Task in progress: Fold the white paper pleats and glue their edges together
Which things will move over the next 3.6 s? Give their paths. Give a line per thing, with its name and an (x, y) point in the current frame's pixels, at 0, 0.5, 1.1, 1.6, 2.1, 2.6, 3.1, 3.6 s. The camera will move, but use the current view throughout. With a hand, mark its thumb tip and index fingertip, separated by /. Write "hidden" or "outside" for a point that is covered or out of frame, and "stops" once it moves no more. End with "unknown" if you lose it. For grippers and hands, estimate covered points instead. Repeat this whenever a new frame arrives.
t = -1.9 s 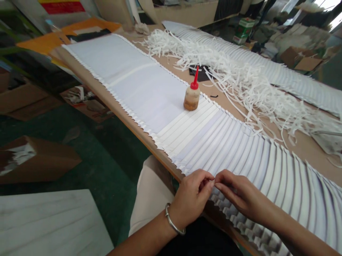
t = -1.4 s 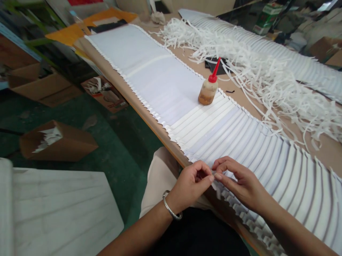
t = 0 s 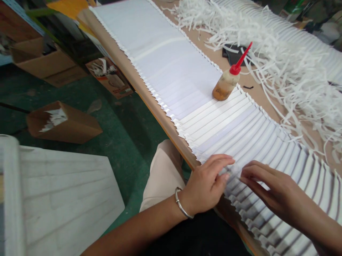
thin white paper strip: (236, 172) (224, 173) (207, 150) (208, 147) (215, 141) (223, 133) (224, 130) (228, 127)
left hand: (229, 176)/(237, 167) (221, 175)/(219, 182) (198, 156)/(200, 159) (196, 159)/(203, 152) (198, 159)/(204, 149) (196, 159)/(203, 148) (196, 156)/(203, 146) (196, 155)/(203, 146)
right hand: (242, 180)/(240, 182) (239, 171)/(231, 163) (213, 144)/(215, 148) (213, 140)/(215, 143) (219, 136)/(220, 139) (240, 119)/(243, 122) (243, 117)/(245, 119) (253, 107)/(255, 109)

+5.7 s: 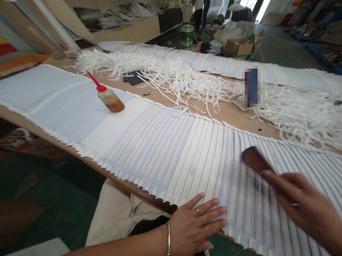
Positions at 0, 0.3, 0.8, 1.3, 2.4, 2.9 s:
dark brown pressing block: hidden (220, 137) (186, 174) (158, 169) (155, 101) (142, 103)
left hand: (215, 249)/(226, 224) (216, 254)/(226, 223) (185, 231)/(194, 206) (159, 206)/(166, 188) (124, 185)/(127, 168) (111, 180)/(103, 163)

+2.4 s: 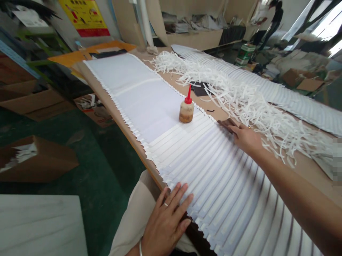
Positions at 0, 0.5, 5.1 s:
dark brown pressing block: (229, 125) (218, 123) hidden
left hand: (182, 209)/(191, 192) (170, 195)/(173, 176) (90, 143)/(103, 149)
right hand: (232, 136)/(224, 129) (223, 136)/(218, 130) (172, 113)/(183, 108)

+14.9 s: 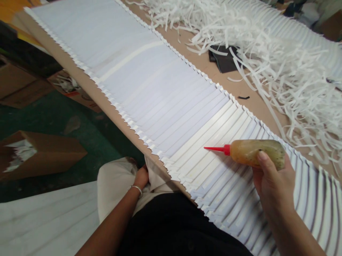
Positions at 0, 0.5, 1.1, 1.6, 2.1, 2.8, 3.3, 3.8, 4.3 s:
glue bottle with red nozzle: (252, 153) (230, 176) (290, 118) (275, 111) (267, 123) (235, 156) (254, 131) (272, 107) (267, 110)
right hand: (261, 152)/(267, 147) (229, 182)/(245, 166) (301, 118)/(305, 113) (286, 105)/(288, 107) (275, 119)/(279, 119) (238, 159)/(248, 149) unknown

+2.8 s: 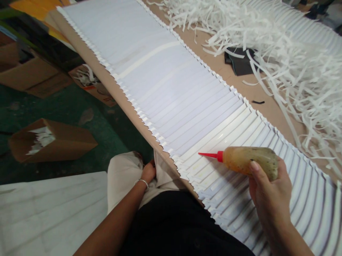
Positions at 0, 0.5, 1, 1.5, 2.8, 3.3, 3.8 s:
glue bottle with red nozzle: (246, 160) (268, 137) (289, 113) (283, 116) (228, 170) (294, 108) (280, 108)

